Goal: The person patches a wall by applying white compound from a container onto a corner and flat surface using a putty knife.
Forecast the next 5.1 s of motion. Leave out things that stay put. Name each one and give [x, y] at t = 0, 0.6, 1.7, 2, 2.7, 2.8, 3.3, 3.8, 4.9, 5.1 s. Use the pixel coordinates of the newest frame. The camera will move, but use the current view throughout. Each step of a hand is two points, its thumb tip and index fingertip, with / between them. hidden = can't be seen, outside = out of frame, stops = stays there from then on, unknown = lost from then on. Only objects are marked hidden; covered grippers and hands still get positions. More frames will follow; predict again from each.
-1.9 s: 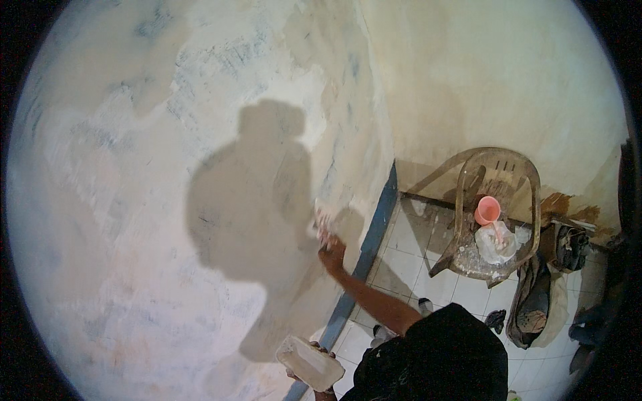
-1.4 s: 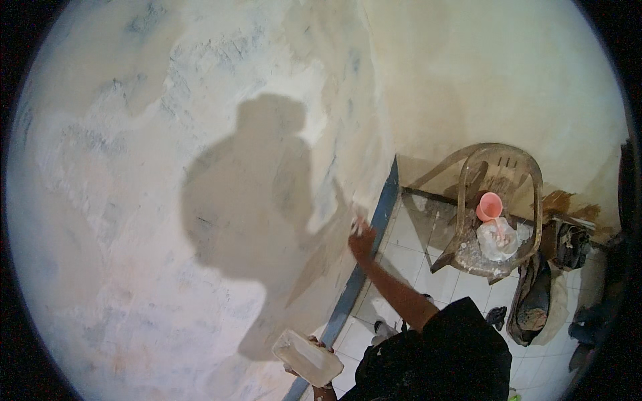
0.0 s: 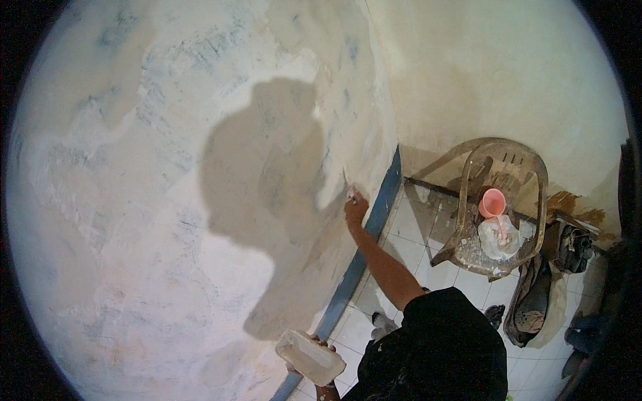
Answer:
red putty knife: [350, 189] [356, 194] [333, 231] [350, 210] [346, 240] [360, 193] [318, 272] [334, 207] [308, 263] [338, 191]
rectangular plastic compound container: [310, 357] [307, 359] [302, 370] [298, 365] [297, 362] [299, 359] [296, 361] [297, 360] [292, 352] [292, 354]
left hand: [283, 370]/[305, 340] [280, 372]/[303, 342] [274, 377]/[298, 350] [268, 370]/[297, 344] [273, 372]/[299, 344] [274, 372]/[300, 344] [272, 371]/[298, 343] [271, 370]/[296, 343] [271, 361]/[293, 335] [271, 360]/[293, 334]
right hand: [347, 203]/[350, 191] [354, 212]/[356, 199] [333, 243]/[337, 227] [354, 225]/[356, 210] [341, 246]/[344, 235] [351, 216]/[355, 202] [322, 284]/[318, 271] [331, 227]/[335, 213] [317, 272]/[312, 261] [337, 202]/[340, 182]

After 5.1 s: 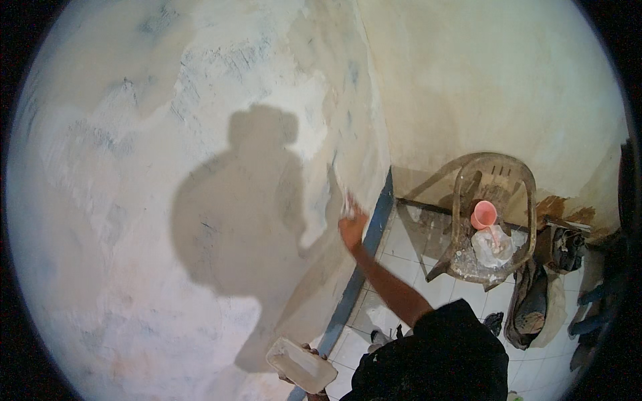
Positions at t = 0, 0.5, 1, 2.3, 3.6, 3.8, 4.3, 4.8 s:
red putty knife: [347, 203] [311, 242] [327, 204] [331, 301] [372, 249] [371, 268] [355, 284] [351, 274]
rectangular plastic compound container: [302, 366] [302, 361] [305, 359] [315, 352] [382, 273] [370, 266] [361, 270] [365, 283]
left hand: [280, 373]/[303, 346] [275, 368]/[297, 342] [280, 363]/[300, 339] [287, 355]/[300, 335] [363, 286]/[369, 265] [363, 282]/[368, 262] [348, 291]/[356, 268] [345, 296]/[353, 271]
right hand: [346, 214]/[350, 194] [313, 270]/[311, 253] [333, 237]/[329, 217] [341, 296]/[342, 297] [395, 255]/[374, 235] [388, 277]/[368, 259] [375, 283]/[349, 267] [372, 283]/[351, 267]

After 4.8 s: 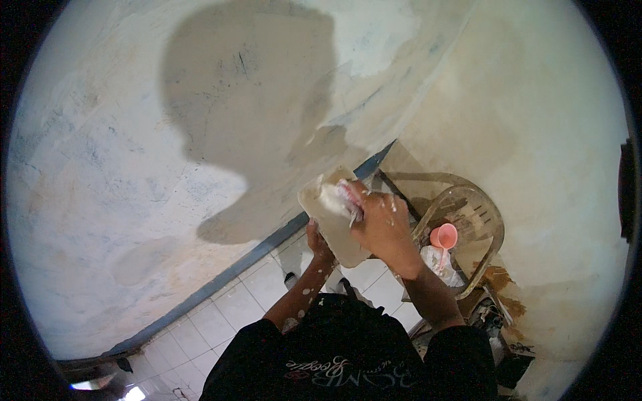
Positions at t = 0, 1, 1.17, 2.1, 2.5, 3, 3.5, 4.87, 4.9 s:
red putty knife: [344, 198] [343, 198] [347, 191] [346, 214] [354, 210] [352, 208] [352, 208] [360, 207] [360, 206]
rectangular plastic compound container: [336, 219] [341, 217] [341, 217] [344, 216] [345, 210] [347, 208] [344, 213] [351, 214] [351, 214]
left hand: [311, 220]/[330, 201] [317, 217]/[331, 200] [314, 217]/[330, 200] [316, 215]/[333, 202] [320, 210]/[335, 197] [321, 215]/[342, 198] [316, 217]/[335, 203] [324, 214]/[346, 200] [324, 215]/[347, 200]
right hand: [358, 219]/[349, 190] [361, 213]/[352, 181] [358, 213]/[347, 183] [366, 228]/[348, 205] [369, 222]/[359, 197] [359, 219]/[350, 197] [363, 220]/[352, 202] [370, 209]/[363, 197] [370, 209]/[364, 197]

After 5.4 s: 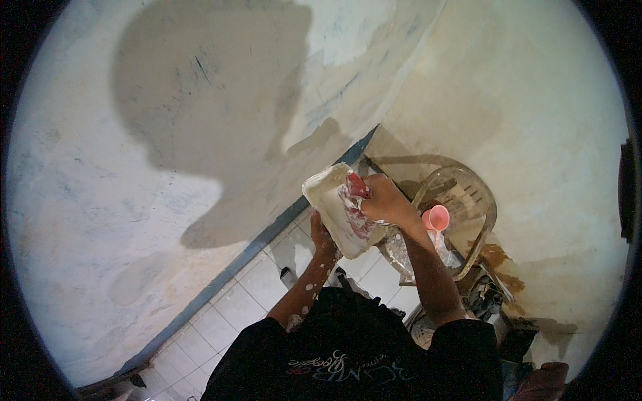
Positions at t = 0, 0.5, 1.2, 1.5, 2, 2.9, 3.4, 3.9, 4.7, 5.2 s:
red putty knife: [352, 206] [375, 218] [351, 209] [350, 213] [355, 207] [365, 201] [345, 151] [301, 120] [312, 118] [352, 124]
rectangular plastic compound container: [339, 211] [328, 201] [325, 196] [325, 202] [319, 205] [330, 220] [296, 223] [240, 245] [226, 256] [226, 256]
left hand: [313, 211]/[333, 196] [298, 200]/[315, 187] [298, 195]/[318, 184] [299, 202]/[318, 190] [291, 203]/[307, 192] [293, 206]/[316, 195] [256, 222]/[280, 208] [206, 245]/[229, 222] [198, 255]/[219, 231] [194, 260]/[221, 234]
right hand: [368, 200]/[360, 193] [378, 206]/[376, 201] [361, 197]/[356, 191] [364, 198]/[357, 194] [360, 197]/[357, 189] [368, 196]/[365, 190] [365, 151]/[358, 146] [295, 143]/[301, 135] [307, 142]/[316, 128] [338, 139]/[347, 126]

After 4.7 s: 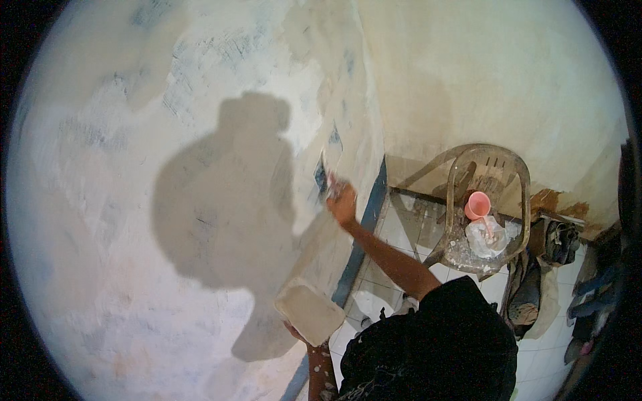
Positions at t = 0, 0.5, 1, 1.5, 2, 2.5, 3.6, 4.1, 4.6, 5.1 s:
red putty knife: [330, 176] [363, 166] [323, 242] [358, 165] [356, 148] [350, 200] [362, 108] [353, 202] [346, 147] [367, 133]
right hand: [336, 196]/[337, 182] [359, 182]/[360, 169] [335, 253]/[330, 243] [363, 178]/[363, 171] [352, 165]/[354, 147] [349, 211]/[350, 189] [357, 126]/[362, 107] [350, 206]/[349, 194] [352, 163]/[353, 148] [361, 147]/[365, 130]

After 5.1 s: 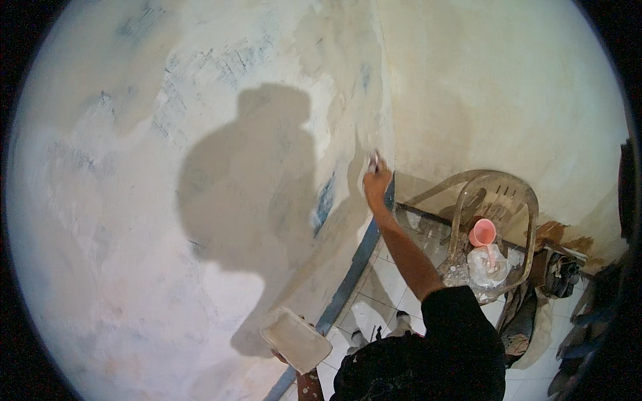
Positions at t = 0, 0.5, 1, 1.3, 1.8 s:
red putty knife: [372, 159] [317, 246] [333, 212] [341, 262] [345, 213]
left hand: [271, 348]/[288, 321] [270, 351]/[287, 322] [270, 348]/[286, 322] [265, 348]/[284, 320] [262, 360]/[276, 334]
right hand: [364, 174]/[370, 156] [322, 250]/[322, 236] [332, 227]/[336, 212] [334, 268]/[336, 258] [339, 233]/[341, 219]

